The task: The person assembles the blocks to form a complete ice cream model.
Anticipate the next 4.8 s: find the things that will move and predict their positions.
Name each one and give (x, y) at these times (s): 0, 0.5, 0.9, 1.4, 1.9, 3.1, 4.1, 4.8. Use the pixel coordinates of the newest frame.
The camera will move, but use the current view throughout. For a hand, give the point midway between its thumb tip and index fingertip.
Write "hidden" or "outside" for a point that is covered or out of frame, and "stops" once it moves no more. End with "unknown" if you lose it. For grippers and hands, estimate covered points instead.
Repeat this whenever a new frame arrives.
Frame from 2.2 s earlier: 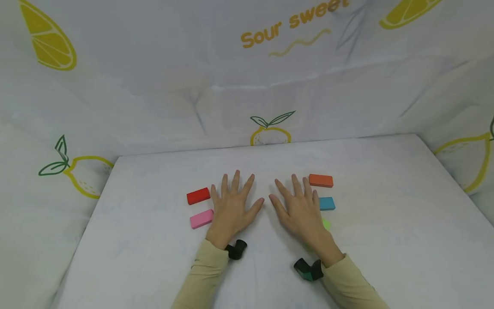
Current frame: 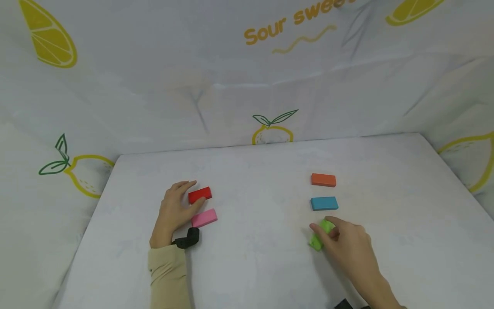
lime green block: (321, 234) (321, 234) (318, 232) (310, 231) (305, 232) (295, 227) (290, 226) (281, 225)
red block: (200, 195) (200, 195) (200, 195) (200, 195) (200, 195) (205, 192) (257, 195) (265, 200)
right hand: (325, 226) (332, 230) (324, 232) (312, 231) (306, 230) (296, 225) (290, 225) (285, 231)

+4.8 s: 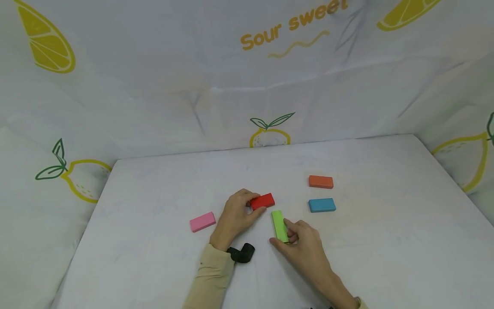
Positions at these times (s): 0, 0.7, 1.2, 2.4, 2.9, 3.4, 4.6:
lime green block: (279, 227) (277, 226) (274, 227) (269, 228) stops
right hand: (283, 232) (281, 236) (280, 237) (275, 239) stops

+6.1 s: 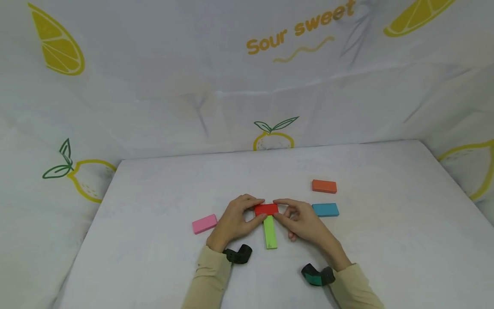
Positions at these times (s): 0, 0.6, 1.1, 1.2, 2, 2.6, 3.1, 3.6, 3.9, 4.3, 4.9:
pink block: (205, 224) (205, 224) (205, 224) (205, 224) (208, 221) (211, 220) (212, 219) (223, 209) (231, 205) (242, 201) (243, 201)
left hand: (271, 210) (246, 209) (218, 214) (213, 216) (216, 223) (211, 225) (212, 223) (223, 213) (232, 209) (243, 205) (241, 204)

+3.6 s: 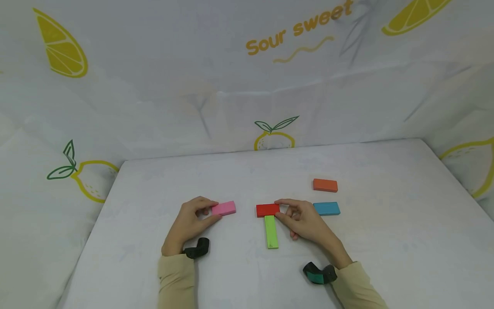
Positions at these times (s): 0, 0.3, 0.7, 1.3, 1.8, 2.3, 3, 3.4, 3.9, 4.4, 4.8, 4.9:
pink block: (224, 209) (232, 204) (243, 201) (244, 200) (247, 201) (253, 201) (255, 200) (261, 199) (265, 199) stops
left hand: (225, 213) (233, 208) (244, 204) (242, 203) (244, 202) (250, 202) (250, 200) (256, 200) (260, 200) stops

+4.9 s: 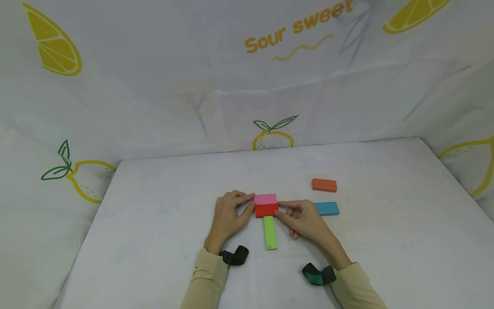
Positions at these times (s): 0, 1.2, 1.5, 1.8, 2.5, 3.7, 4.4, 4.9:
blue block: (326, 209) (326, 209) (326, 209) (326, 209) (326, 209) (326, 208) (325, 205) (320, 194)
right hand: (280, 211) (281, 212) (282, 211) (306, 203) (337, 200) (332, 211) (331, 209) (327, 197)

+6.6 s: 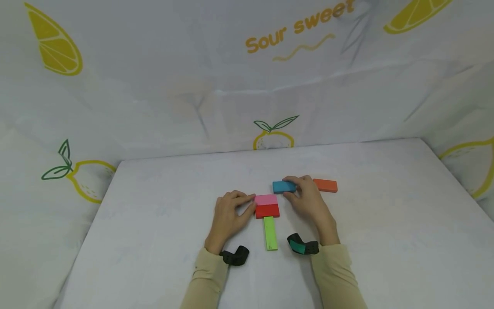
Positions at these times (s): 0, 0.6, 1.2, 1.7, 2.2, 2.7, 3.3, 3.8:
blue block: (284, 187) (282, 188) (275, 190) (275, 189) (275, 190) (272, 189) (266, 190) (265, 190)

